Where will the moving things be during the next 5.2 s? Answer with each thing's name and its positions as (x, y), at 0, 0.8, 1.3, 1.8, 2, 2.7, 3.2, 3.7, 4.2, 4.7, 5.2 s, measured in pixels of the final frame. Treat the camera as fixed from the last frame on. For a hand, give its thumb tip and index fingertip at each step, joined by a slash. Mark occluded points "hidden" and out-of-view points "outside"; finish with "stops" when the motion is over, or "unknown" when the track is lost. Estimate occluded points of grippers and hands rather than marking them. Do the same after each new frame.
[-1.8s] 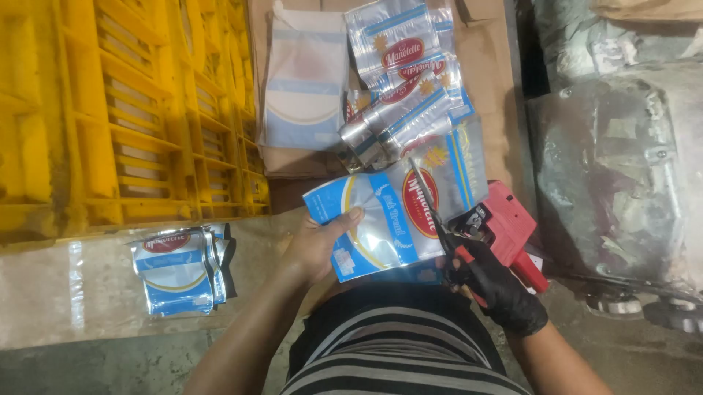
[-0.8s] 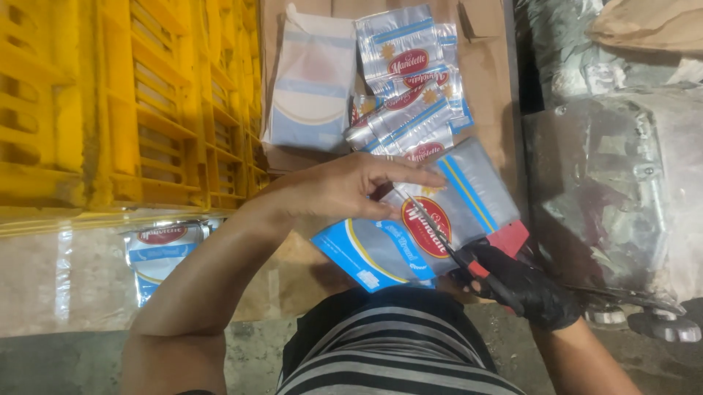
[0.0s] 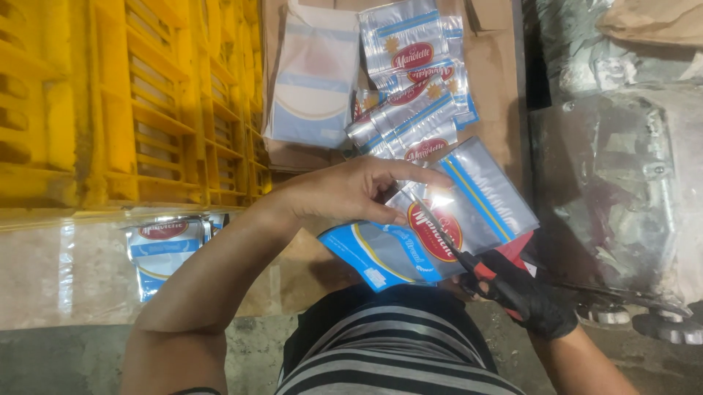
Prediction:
red and black scissors: (466, 261) (467, 270) (462, 271) (466, 277) (462, 276) (442, 237) (470, 204) (445, 164) (450, 149) (442, 133) (456, 141)
blue and silver Manolette bread bags: (423, 225) (431, 231) (437, 240) (438, 250) (437, 250) (366, 233) (340, 233) (161, 284) (139, 277) (148, 280) (148, 280)
silver bag top pieces: hidden hidden hidden hidden hidden (420, 158) (374, 157) (374, 157) (374, 157) (374, 157) (388, 117)
left hand: (404, 228)/(451, 182) (412, 239)/(456, 195) (419, 249)/(462, 208) (420, 261)/(464, 214) (419, 257)/(461, 210) (377, 201)/(395, 156) (340, 210)/(336, 190) (134, 265)/(113, 249) (179, 245)/(131, 227) (322, 237)/(310, 212) (370, 136)/(372, 125)
right hand: (483, 287)/(467, 278) (483, 301)/(472, 293) (478, 298)/(454, 282) (478, 287)/(462, 275) (479, 296)/(469, 273) (448, 259)/(444, 256) (472, 220)/(463, 209) (453, 188)/(462, 188) (453, 172)/(463, 172) (447, 151)/(458, 144) (399, 219)/(412, 198)

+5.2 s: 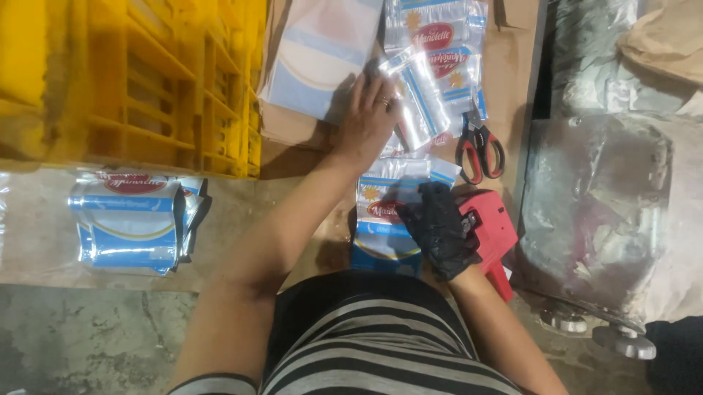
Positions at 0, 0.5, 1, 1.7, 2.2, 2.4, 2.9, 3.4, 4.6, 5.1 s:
blue and silver Manolette bread bags: (388, 219) (385, 219) (392, 208) (404, 201) (408, 203) (413, 197) (397, 208) (400, 231) (409, 243) (401, 235)
silver bag top pieces: (415, 101) (423, 133) stops
left hand: (387, 117)/(390, 106) (369, 189)/(359, 168) (364, 188)/(367, 178) (369, 179)/(376, 177) (395, 201)/(377, 178) (385, 204)/(382, 183) (347, 210)/(345, 197) (347, 211)/(337, 205) (364, 236)/(371, 233) (359, 224)/(365, 224)
right hand: (401, 208)/(420, 189) (393, 217)/(413, 189) (438, 217)/(428, 197) (437, 196)/(440, 177) (433, 194)/(432, 179) (452, 200)/(478, 165) (446, 227)/(433, 216) (451, 241)/(447, 230) (455, 251)/(454, 225) (449, 236)/(446, 213)

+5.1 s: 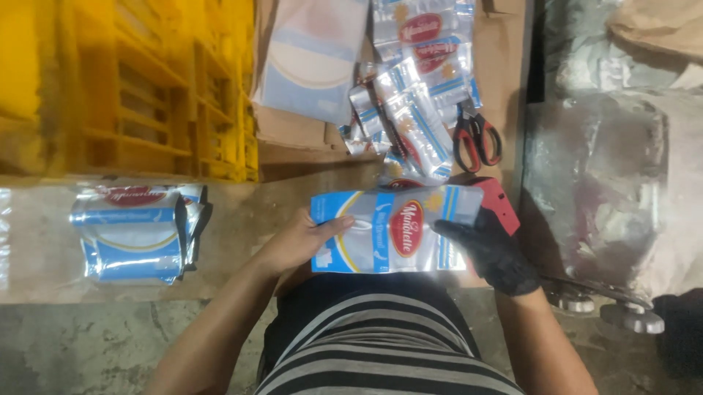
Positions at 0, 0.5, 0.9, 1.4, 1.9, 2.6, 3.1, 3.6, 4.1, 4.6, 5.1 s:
red and black scissors: (472, 126) (466, 125) (495, 122) (479, 205) (429, 210) (427, 217) (430, 216) (430, 214) (437, 211) (439, 211) (429, 211)
blue and silver Manolette bread bags: (395, 229) (346, 150) (335, 126) (332, 118) (369, 140) (367, 139) (380, 148) (389, 157) (397, 170) (387, 185) (367, 201)
left hand: (350, 221)/(356, 221) (302, 166)/(307, 163) (298, 148)/(300, 143) (292, 148)/(287, 131) (321, 163)/(327, 155) (318, 161)/(321, 149) (330, 169)/(337, 161) (337, 175)/(343, 167) (347, 182)/(353, 173) (354, 190)/(358, 182) (351, 194)/(357, 190)
right hand: (440, 227)/(436, 204) (458, 139)/(480, 141) (495, 136)/(510, 130) (495, 222)/(476, 224) (439, 225)/(421, 225) (437, 233)/(427, 242) (437, 233)/(426, 240) (438, 231)/(421, 229) (440, 228)/(429, 232) (451, 216)/(450, 200) (429, 253)/(419, 227)

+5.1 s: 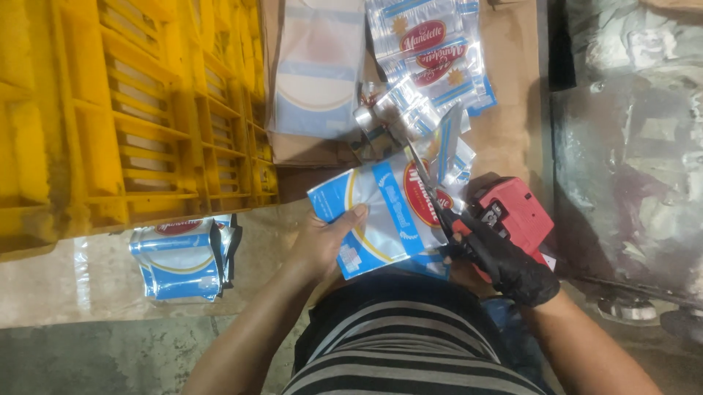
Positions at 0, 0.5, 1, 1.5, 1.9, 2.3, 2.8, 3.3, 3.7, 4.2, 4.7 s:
red and black scissors: (446, 217) (430, 208) (507, 117) (494, 119) (482, 125) (491, 118) stops
blue and silver Manolette bread bags: (379, 215) (373, 225) (245, 271) (156, 259) (167, 263) stops
blue and silver Manolette bread bags: (405, 233) (405, 233) (405, 233) (405, 233) (405, 233) (391, 249) (335, 244) (344, 205) (458, 10) outside outside
left hand: (361, 211)/(367, 206) (356, 219)/(360, 216) (224, 281)/(223, 275) (171, 260)/(106, 275) (366, 246)/(361, 230) (395, 236)/(379, 219) (327, 229)/(333, 211) (379, 199)/(381, 167) (395, 10)/outside outside outside
right hand: (448, 263)/(436, 236) (430, 221)/(424, 229) (487, 154)/(493, 149) (484, 148)/(493, 135) (476, 153)/(492, 151) (425, 258)/(428, 234) (432, 224)/(440, 196) (439, 158)/(417, 138) (500, 37)/(505, 8) (456, 2)/outside outside

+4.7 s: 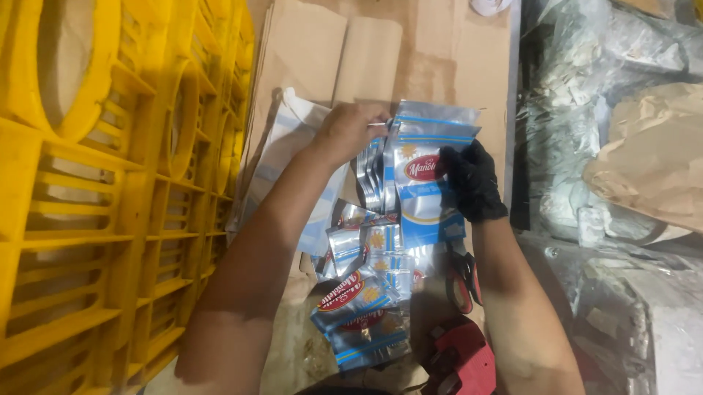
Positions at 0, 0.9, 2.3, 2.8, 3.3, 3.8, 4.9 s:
blue and silver Manolette bread bags: (428, 176) (434, 180) (325, 352) outside outside outside outside
left hand: (387, 134)/(386, 118) (423, 116)/(427, 94) (269, 366)/(277, 351) outside outside outside outside
right hand: (445, 151)/(444, 147) (470, 149)/(473, 146) (369, 367)/(372, 347) outside/(410, 390) (384, 358)/(366, 346) unknown

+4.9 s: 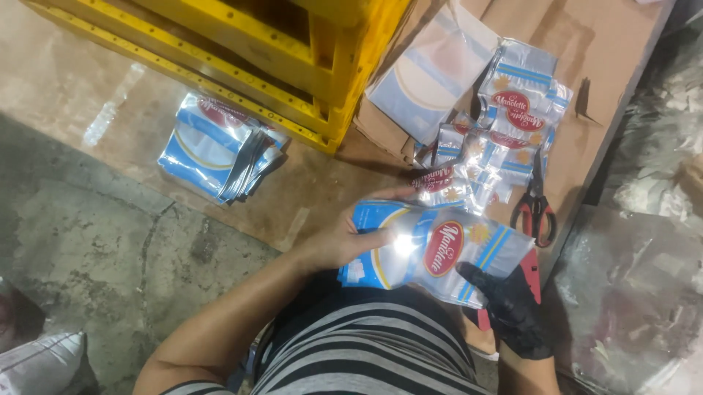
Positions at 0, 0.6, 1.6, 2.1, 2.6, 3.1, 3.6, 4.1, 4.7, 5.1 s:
red and black scissors: (536, 201) (536, 201) (536, 201) (536, 201) (536, 201) (536, 201) (535, 196) (590, 197) (515, 221) (513, 223)
blue and silver Manolette bread bags: (428, 248) (434, 256) (439, 253) (439, 255) (442, 258) (434, 247) (436, 165) (446, 113) (482, 133) (485, 139)
left hand: (395, 237)/(408, 197) (399, 231)/(401, 213) (401, 245)/(410, 238) (400, 243)/(405, 236) (399, 236)/(404, 237) (399, 225)/(403, 222) (402, 158)/(401, 158) (409, 119)/(405, 107) (441, 137)/(439, 125) (444, 142)/(442, 125)
right hand: (464, 271)/(474, 239) (484, 275)/(486, 244) (475, 273)/(483, 245) (478, 277)/(483, 250) (482, 270)/(493, 247) (482, 277)/(474, 261) (524, 214)/(540, 216) (577, 214)/(587, 225) (524, 231)/(501, 236) (523, 231)/(499, 236)

